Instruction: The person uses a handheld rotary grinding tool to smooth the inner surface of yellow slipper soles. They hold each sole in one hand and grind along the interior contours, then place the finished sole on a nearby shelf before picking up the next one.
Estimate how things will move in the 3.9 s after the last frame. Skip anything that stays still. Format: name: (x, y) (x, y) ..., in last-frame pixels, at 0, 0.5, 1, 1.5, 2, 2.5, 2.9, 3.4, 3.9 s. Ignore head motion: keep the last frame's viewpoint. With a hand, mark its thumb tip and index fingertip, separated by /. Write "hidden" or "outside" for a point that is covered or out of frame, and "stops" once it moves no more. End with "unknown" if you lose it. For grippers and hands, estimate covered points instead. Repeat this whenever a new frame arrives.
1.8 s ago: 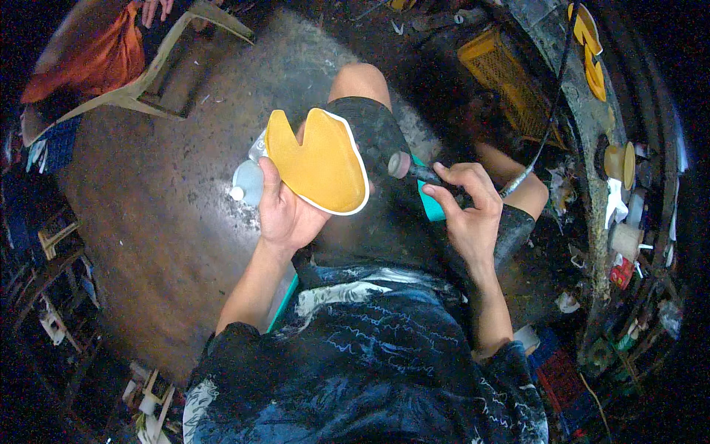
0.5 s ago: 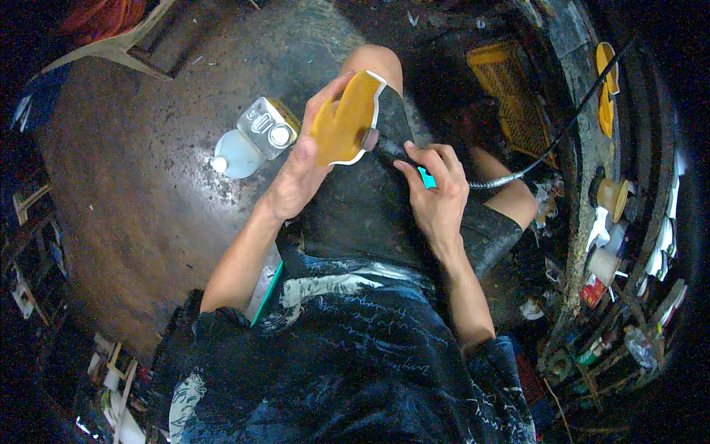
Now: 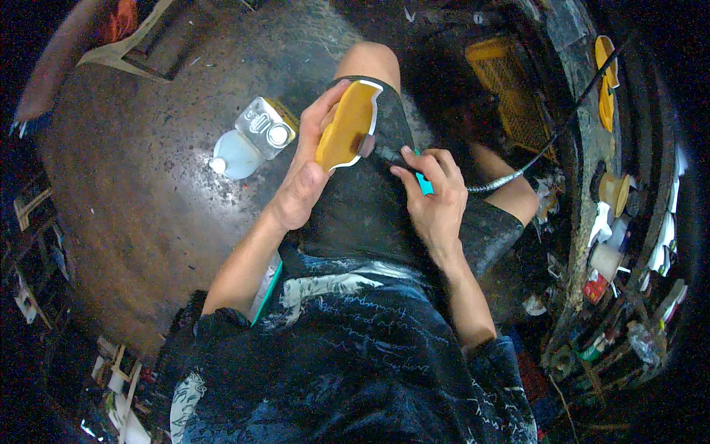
yellow sole with white rim: (348, 124) (345, 134) (346, 137) (293, 177) (319, 165) (337, 148) (339, 150) (330, 146) (328, 144)
handheld rotary grinder: (394, 157) (389, 166) (381, 179) (438, 161) (428, 164) (402, 131) (393, 148) stops
left hand: (307, 165)/(336, 85) (308, 190)/(324, 92) (316, 198)/(322, 93) (210, 160)/(289, 115) (267, 129)/(334, 112) (328, 106)/(352, 94) (324, 107)/(352, 95) (295, 105)/(345, 96) (281, 104)/(348, 101)
right hand: (399, 170)/(408, 153) (394, 177)/(404, 161) (389, 192)/(399, 173) (437, 175)/(452, 162) (426, 176)/(441, 158) (401, 144)/(413, 127) (397, 159)/(407, 142) stops

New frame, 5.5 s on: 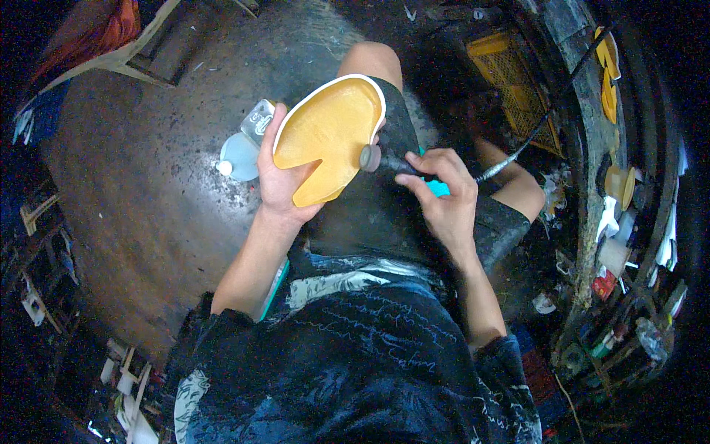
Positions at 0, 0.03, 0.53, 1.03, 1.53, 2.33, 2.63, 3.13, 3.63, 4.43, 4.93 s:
yellow sole with white rim: (331, 135) (331, 135) (335, 137) (336, 137) (333, 132) (343, 114) (341, 117) (335, 119) (335, 121) (342, 131) (342, 131)
handheld rotary grinder: (399, 165) (397, 170) (394, 178) (391, 185) (395, 183) (390, 161) (384, 170) (396, 167) (400, 162) (423, 163) (404, 177)
left hand: (280, 103)/(349, 96) (280, 102)/(350, 96) (282, 106)/(349, 101) (279, 104)/(349, 95) (277, 99)/(355, 91) (314, 115)/(350, 77) (311, 113)/(348, 84) (287, 110)/(347, 83) (278, 99)/(355, 83) (281, 115)/(344, 102) (278, 115)/(344, 101)
right hand: (399, 180)/(409, 158) (398, 183)/(408, 161) (397, 189)/(404, 168) (395, 194)/(403, 172) (399, 194)/(406, 172) (397, 177)/(405, 157) (389, 182)/(394, 160) (398, 181)/(410, 161) (398, 175)/(411, 158) (419, 173)/(432, 155) (406, 187)/(416, 167)

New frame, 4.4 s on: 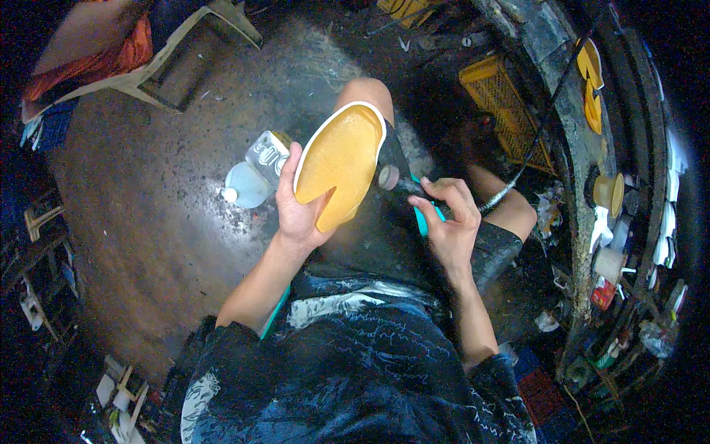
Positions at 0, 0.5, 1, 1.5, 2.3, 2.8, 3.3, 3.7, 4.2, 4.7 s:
yellow sole with white rim: (339, 162) (340, 162) (306, 118) (581, 125) (588, 46) (599, 58) stops
handheld rotary grinder: (415, 190) (398, 204) (403, 192) (413, 164) (397, 160) (401, 155) (420, 170) (416, 191) (403, 178) (397, 187)
yellow U-shaped heel piece: (592, 111) (592, 111) (592, 111) (592, 111) (592, 111) (599, 100) (533, 113) (346, 179) (351, 177) (352, 178)
yellow sole with white rim: (589, 63) (589, 63) (589, 63) (589, 63) (576, 38) hidden hidden hidden hidden hidden
left hand: (285, 147)/(342, 136) (283, 147)/(342, 134) (238, 107)/(297, 90) (545, 100)/(548, 84) (566, 24)/(558, 22) (580, 82)/(565, 66) (437, 17)/(482, 53) (322, 146)/(358, 156) (336, 145)/(363, 165) (341, 148)/(362, 165)
right hand: (412, 199)/(423, 182) (400, 213)/(408, 194) (401, 201)/(413, 179) (407, 167)/(418, 154) (393, 167)/(401, 154) (398, 164)/(406, 151) (415, 179)/(423, 163) (410, 200)/(420, 178) (406, 188)/(411, 168) (403, 197)/(406, 177)

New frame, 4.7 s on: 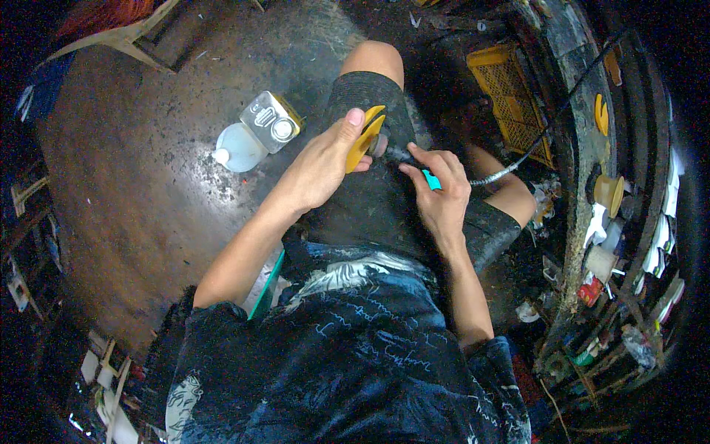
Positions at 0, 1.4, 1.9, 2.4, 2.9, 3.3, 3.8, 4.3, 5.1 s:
handheld rotary grinder: (404, 157) (405, 162) (403, 169) (406, 166) (409, 164) (411, 172) (414, 163) (398, 149) (398, 156)
yellow U-shaped heel piece: (364, 140) (376, 146) (380, 143) (382, 144) (381, 142) (372, 134) (365, 138) (367, 141) (367, 147)
left hand: (354, 108)/(370, 130) (365, 129)/(379, 118) (363, 133)/(377, 115) (361, 143)/(379, 111) (355, 147)/(370, 102) (344, 148)/(357, 93) (358, 184)/(359, 103) (356, 188)/(364, 109) (355, 195)/(367, 111)
right hand: (409, 167)/(415, 147) (405, 173)/(416, 152) (406, 181)/(415, 161) (407, 177)/(417, 157) (411, 177)/(421, 156) (413, 187)/(424, 168) (418, 176)/(429, 157) (400, 161)/(409, 141) (399, 167)/(409, 146)

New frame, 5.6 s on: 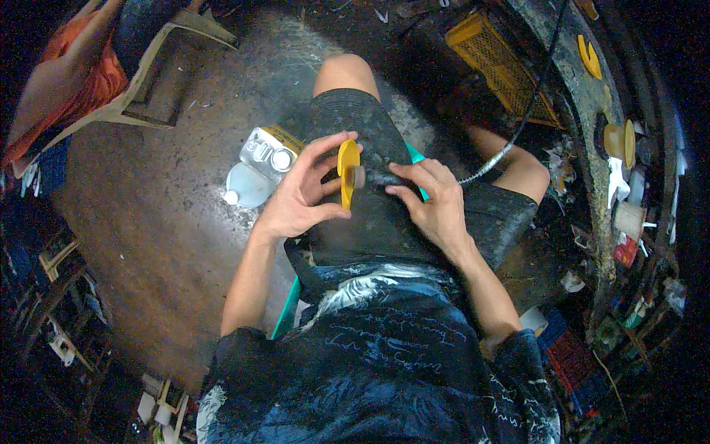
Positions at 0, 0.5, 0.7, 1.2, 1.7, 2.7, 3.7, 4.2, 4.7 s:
handheld rotary grinder: (386, 179) (385, 188) (387, 177) (418, 166) (385, 160) (384, 181) (387, 185) (399, 177) (384, 157)
yellow U-shaped heel piece: (348, 173) (344, 175) (347, 176) (326, 167) (332, 165) (340, 168) (343, 168) (324, 161) (340, 158)
left hand: (351, 219)/(345, 134) (351, 220)/(341, 140) (352, 222)/(340, 139) (313, 213)/(305, 131) (315, 161)/(334, 130) (330, 173)/(344, 130) (341, 181)/(344, 128) (281, 147)/(327, 112) (304, 140)/(345, 113)
right hand: (390, 190)/(394, 168) (387, 200)/(392, 178) (392, 189)/(396, 167) (417, 178)/(426, 154) (390, 174)/(394, 149) (392, 192)/(393, 168) (396, 198)/(396, 173) (401, 190)/(405, 166) (385, 169)/(389, 144)

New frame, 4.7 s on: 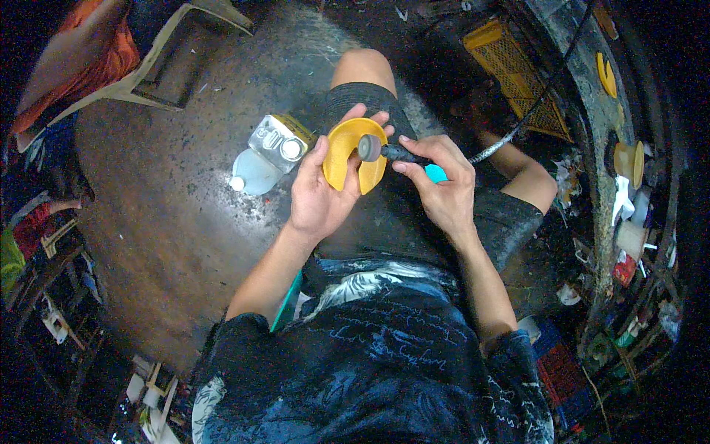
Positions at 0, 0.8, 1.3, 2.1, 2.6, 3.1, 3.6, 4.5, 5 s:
handheld rotary grinder: (398, 154) (391, 167) (388, 184) (384, 186) (380, 181) (384, 183) (407, 154) (426, 167) (400, 171)
yellow U-shaped heel piece: (354, 152) (362, 156) (364, 156) (363, 157) (365, 157) (366, 158) (362, 152) (326, 170) (334, 173)
right hand: (398, 167)/(404, 141) (392, 182)/(397, 153) (392, 196)/(394, 168) (385, 201)/(388, 172) (384, 192)/(389, 164) (386, 200)/(389, 172) (407, 169)/(416, 146) (422, 178)/(430, 152) (404, 182)/(407, 157)

